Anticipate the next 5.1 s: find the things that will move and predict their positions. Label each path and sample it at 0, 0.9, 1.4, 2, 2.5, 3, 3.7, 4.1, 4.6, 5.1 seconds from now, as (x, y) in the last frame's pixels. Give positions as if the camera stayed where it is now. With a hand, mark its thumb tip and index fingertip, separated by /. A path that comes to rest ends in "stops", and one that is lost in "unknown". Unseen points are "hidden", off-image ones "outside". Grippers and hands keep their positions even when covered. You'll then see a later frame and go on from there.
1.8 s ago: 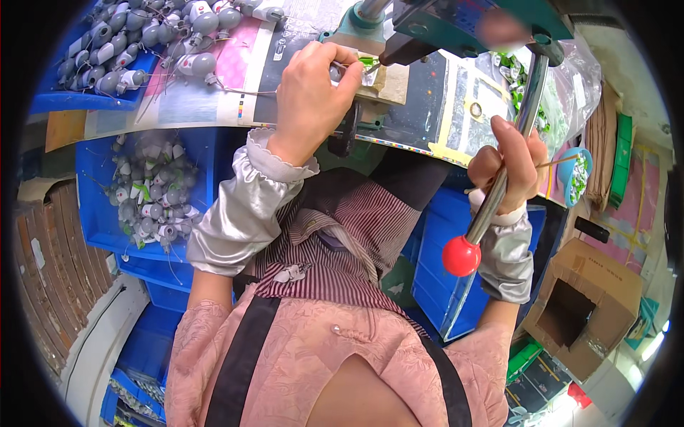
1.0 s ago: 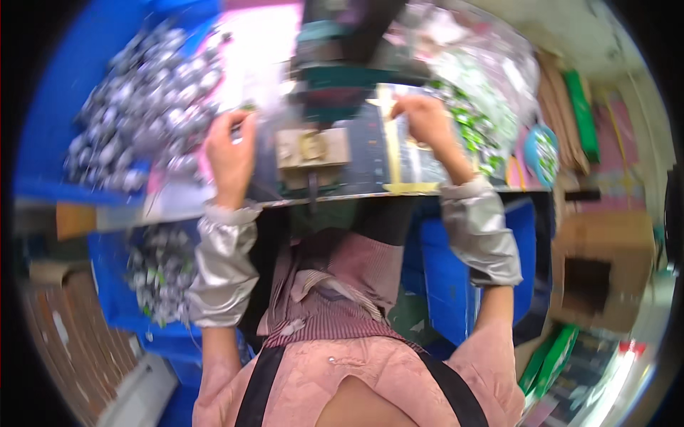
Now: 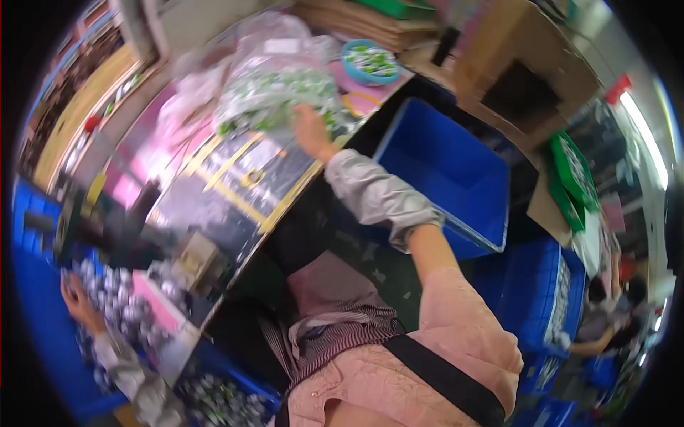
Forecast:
thin wooden stick: hidden (285, 202) (271, 227) (256, 258) (259, 252) (262, 245) (241, 263) (229, 273) (277, 159) (271, 155)
gray and white toy figure: hidden (150, 294) (186, 321) (178, 316) (179, 326) (187, 322) (196, 323) (202, 323) (200, 327) (213, 322)
green and white plastic piece: hidden (256, 198) (244, 221) (236, 231) (236, 228) (236, 226) (213, 180) (193, 251) stops
left hand: (73, 279)/(67, 273) (131, 287)/(132, 265) (166, 303)/(172, 300) (158, 307)/(165, 304) (153, 308)/(164, 319) (168, 311)/(172, 310) (176, 317)/(181, 316) (175, 316)/(182, 314) (176, 317)/(180, 316) (186, 300)/(187, 295)
right hand: (293, 118)/(294, 108) (259, 194)/(258, 191) (248, 222)/(248, 217) (241, 235)/(243, 228) (234, 233)/(236, 230) (242, 224)/(242, 221) (217, 177)/(217, 175) (209, 261)/(199, 257) (263, 154)/(267, 164) (257, 149)/(262, 159)

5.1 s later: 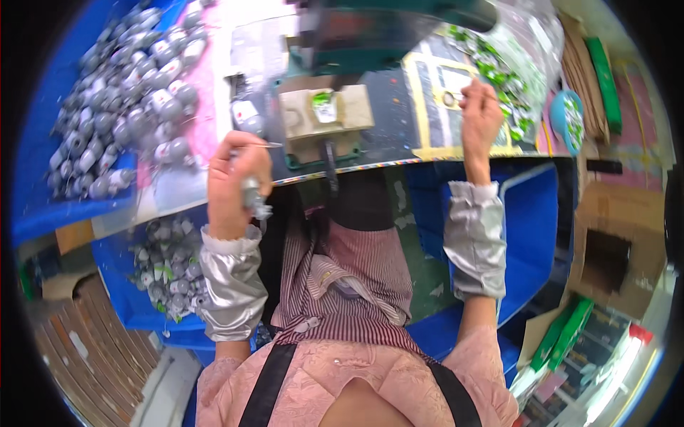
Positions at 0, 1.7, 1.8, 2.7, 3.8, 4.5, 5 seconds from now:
thin wooden stick: (479, 98) hidden hidden hidden hidden (404, 141) (337, 159)
gray and white toy figure: (251, 192) (292, 123) (293, 123) (308, 118) (220, 123) stops
gray and white toy figure: hidden hidden hidden hidden (128, 125) (252, 141) (270, 124)
green and white plastic piece: (324, 106) (324, 106) (324, 106) (333, 99) (232, 81) stops
green and white plastic piece: hidden hidden hidden hidden hidden (391, 89) (317, 107)
left hand: (253, 151)/(258, 144) (313, 109)/(307, 107) (315, 108)/(308, 107) (314, 110)/(309, 106) (124, 118)/(117, 112) (249, 103)/(257, 95) (296, 108)/(294, 108)

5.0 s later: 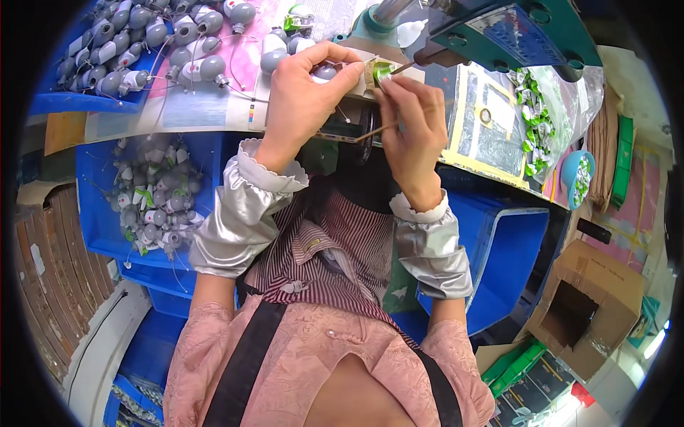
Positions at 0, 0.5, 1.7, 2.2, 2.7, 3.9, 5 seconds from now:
thin wooden stick: (379, 130) (512, 121) (444, 73) hidden hidden hidden hidden
gray and white toy figure: (325, 73) (317, 71) hidden (363, 140) (301, 79) (361, 80) (255, 40)
green and white plastic piece: (382, 74) (384, 75) (384, 75) (384, 75) (384, 75) (390, 73) outside
left hand: (359, 67)/(355, 67) (357, 67)/(356, 64) (377, 132)/(381, 126) (382, 122)/(379, 116) (377, 86)/(369, 81) (380, 75)/(371, 70) (236, 10)/outside
right hand: (385, 90)/(390, 82) (516, 107)/(500, 104) (418, 57)/(404, 72) (452, 60)/(435, 64) unknown

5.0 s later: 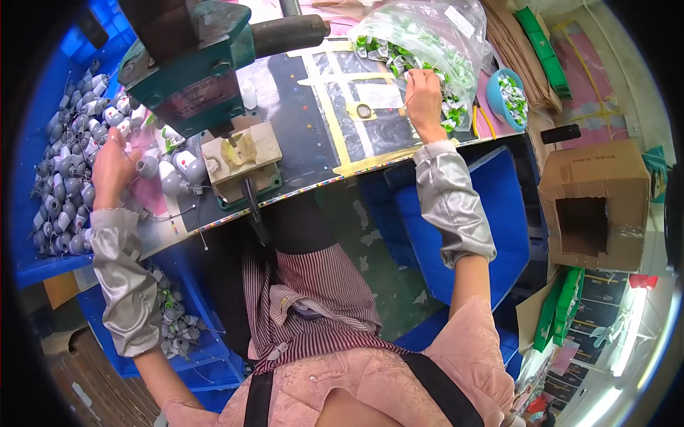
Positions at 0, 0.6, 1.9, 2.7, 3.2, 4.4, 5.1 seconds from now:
thin wooden stick: hidden hidden (383, 102) (289, 111) (273, 113) (386, 116) hidden
gray and white toy figure: (118, 133) (183, 190) (197, 175) hidden hidden (224, 169) hidden
green and white plastic piece: hidden (418, 84) (230, 152) (230, 152) (230, 152) (237, 147) (222, 154)
left hand: (133, 148)/(122, 138) (183, 149)/(191, 139) (219, 155)/(219, 154) (259, 186)/(255, 181) (258, 188)/(255, 181) (234, 153)/(228, 153) (223, 161)/(216, 160)
right hand: (408, 77)/(410, 70) (418, 87)/(421, 75) (367, 88)/(365, 97) (270, 102)/(263, 122) (245, 120)/(246, 131) (303, 116)/(314, 108) outside

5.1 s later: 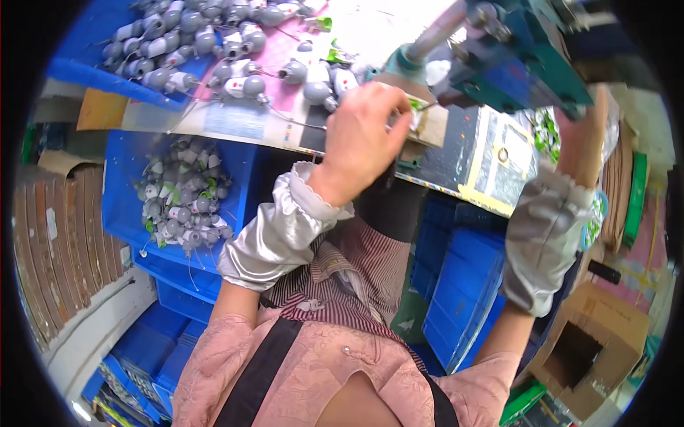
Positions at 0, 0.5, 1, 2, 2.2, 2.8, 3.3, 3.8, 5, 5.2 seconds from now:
thin wooden stick: hidden hidden hidden (470, 146) (494, 154) (538, 170) (479, 125) (475, 124) hidden hidden
gray and white toy figure: hidden hidden outside (363, 111) (376, 102) (381, 125) hidden hidden (393, 108) (403, 109)
green and white plastic piece: (414, 110) (336, 21) hidden hidden hidden hidden hidden hidden hidden hidden
green and white plastic piece: hidden hidden (544, 172) (424, 114) stops
left hand: (407, 115)/(401, 109) outside outside (398, 104)/(395, 100) (404, 107)/(401, 105) (410, 126)/(406, 120) (413, 166)/(419, 159) (414, 166)/(418, 158) (411, 113)/(406, 107) (421, 111)/(413, 103)
right hand: (601, 67)/(582, 61) (529, 151)/(506, 159) (537, 173)/(548, 168) (429, 132)/(436, 122) (522, 149)/(511, 140) (539, 154)/(529, 163) (473, 106)/(456, 115) (475, 103)/(456, 123) (613, 56)/(608, 45) unknown

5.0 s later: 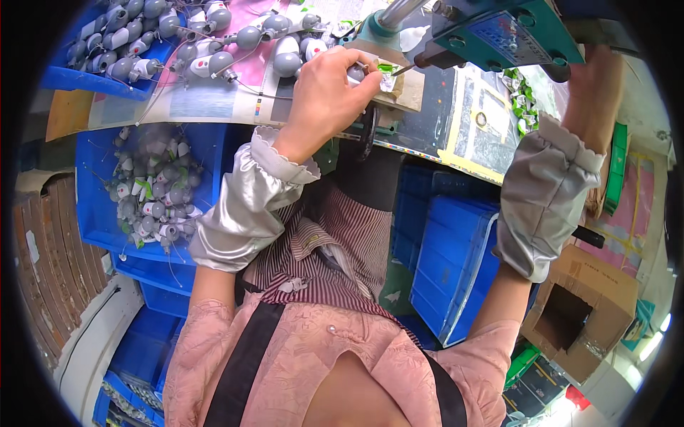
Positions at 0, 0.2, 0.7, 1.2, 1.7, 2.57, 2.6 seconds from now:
metal press lever with red knob: hidden (617, 96) (524, 175) hidden hidden hidden hidden
thin wooden stick: hidden hidden (545, 172) hidden hidden (312, 79) (313, 78)
gray and white toy figure: (286, 57) (286, 57) (286, 57) (286, 57) (278, 56) (264, 57) (265, 59)
gray and white toy figure: (314, 49) (314, 49) (314, 49) (314, 49) (308, 58) (299, 69) (300, 70)
green and white plastic piece: (386, 75) (386, 75) (393, 77) (395, 75) (357, 12) hidden hidden
left hand: (376, 75)/(371, 70) (386, 73)/(378, 66) (384, 76)/(377, 68) (384, 74)/(377, 67) (362, 17)/outside (345, 18)/(335, 22) (345, 15)/(338, 23)

